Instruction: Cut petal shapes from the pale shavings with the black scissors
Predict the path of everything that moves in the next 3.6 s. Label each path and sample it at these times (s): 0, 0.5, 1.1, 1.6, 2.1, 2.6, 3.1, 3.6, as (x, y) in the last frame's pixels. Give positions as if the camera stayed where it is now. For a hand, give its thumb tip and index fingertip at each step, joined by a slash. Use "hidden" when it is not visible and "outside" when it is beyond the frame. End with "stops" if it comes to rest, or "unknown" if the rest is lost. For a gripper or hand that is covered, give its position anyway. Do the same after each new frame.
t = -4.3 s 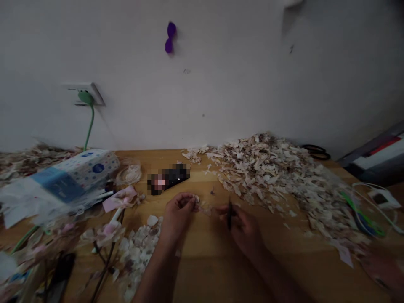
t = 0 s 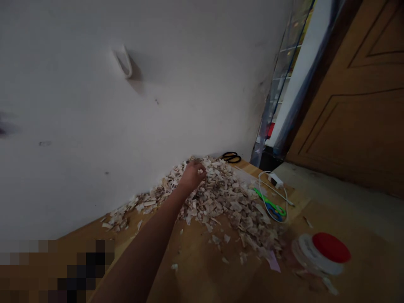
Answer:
black scissors: hidden (161, 290) (149, 300) outside (157, 293) (152, 302) outside outside
small pale shaving: (201, 172) (126, 294) (110, 302) (119, 301) (120, 299) (113, 301) (117, 300) (122, 297)
left hand: (204, 173)/(205, 173) (125, 299)/(123, 301) outside outside/(116, 301) outside/(118, 302) outside outside outside/(122, 300)

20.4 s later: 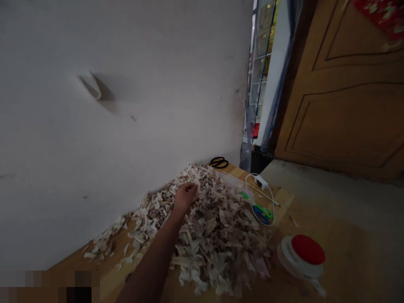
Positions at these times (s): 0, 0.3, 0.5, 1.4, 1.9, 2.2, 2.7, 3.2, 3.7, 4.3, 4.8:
pointed white shaving: hidden hidden (172, 219) outside outside outside outside outside outside outside outside
left hand: (198, 187)/(198, 189) (191, 199)/(189, 204) (174, 222)/(178, 224) outside outside outside outside outside outside outside outside

